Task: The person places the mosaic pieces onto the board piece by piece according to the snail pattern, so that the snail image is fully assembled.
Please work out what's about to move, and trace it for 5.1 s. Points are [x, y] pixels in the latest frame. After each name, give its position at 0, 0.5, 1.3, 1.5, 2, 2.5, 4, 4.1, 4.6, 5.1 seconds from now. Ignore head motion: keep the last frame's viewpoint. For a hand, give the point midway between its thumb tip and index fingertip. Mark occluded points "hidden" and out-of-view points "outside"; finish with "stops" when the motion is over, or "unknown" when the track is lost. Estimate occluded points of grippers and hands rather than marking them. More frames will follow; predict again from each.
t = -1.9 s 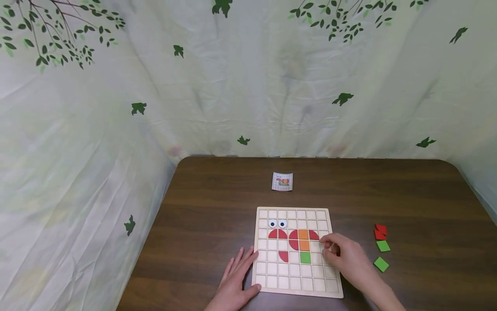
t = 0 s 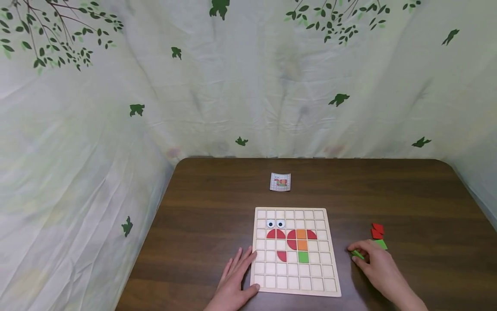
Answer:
green square mosaic tile: [358, 255] [330, 248] [292, 252] [292, 253] stops
green square mosaic tile: [381, 244] [381, 244] [381, 244] [381, 244] [381, 244] [381, 244] [374, 246] [373, 246] [371, 250] [355, 247]
right hand: [342, 255] [321, 249] [283, 252] [283, 254] [286, 259] [317, 252] [360, 248] [361, 249] [359, 252] [345, 248]

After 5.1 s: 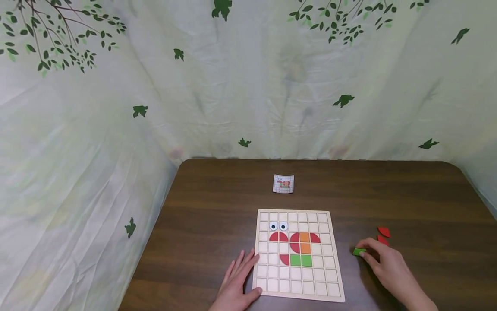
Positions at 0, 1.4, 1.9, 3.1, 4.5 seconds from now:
green square mosaic tile: [360, 251] [285, 246] stops
right hand: [350, 252] [277, 247] [276, 247] [310, 253] [363, 243]

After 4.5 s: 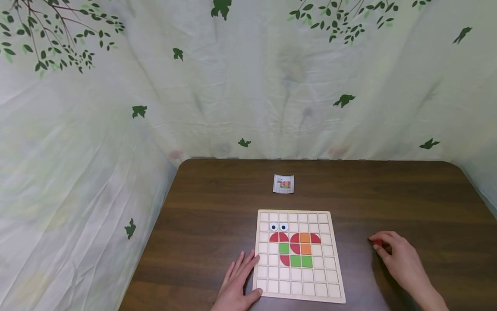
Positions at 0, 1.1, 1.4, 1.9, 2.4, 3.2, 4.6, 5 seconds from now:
red quarter-circle mosaic tile: [377, 243] [355, 253] [338, 253] [322, 252] [316, 249] stops
right hand: [364, 244] [343, 255] [331, 255] [314, 253] [308, 250] [310, 249] [371, 263] [371, 266]

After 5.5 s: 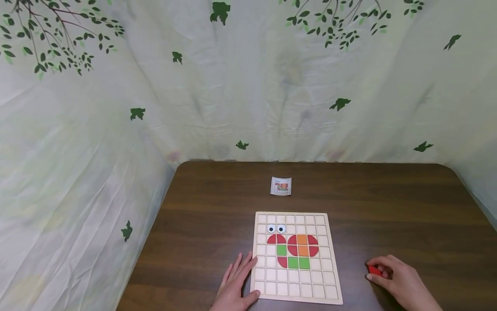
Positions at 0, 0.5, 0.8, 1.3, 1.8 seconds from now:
red quarter-circle mosaic tile: [374, 270] [355, 264] [339, 263] [317, 262] [314, 264]
right hand: [358, 271] [343, 265] [328, 264] [307, 262] [305, 265]

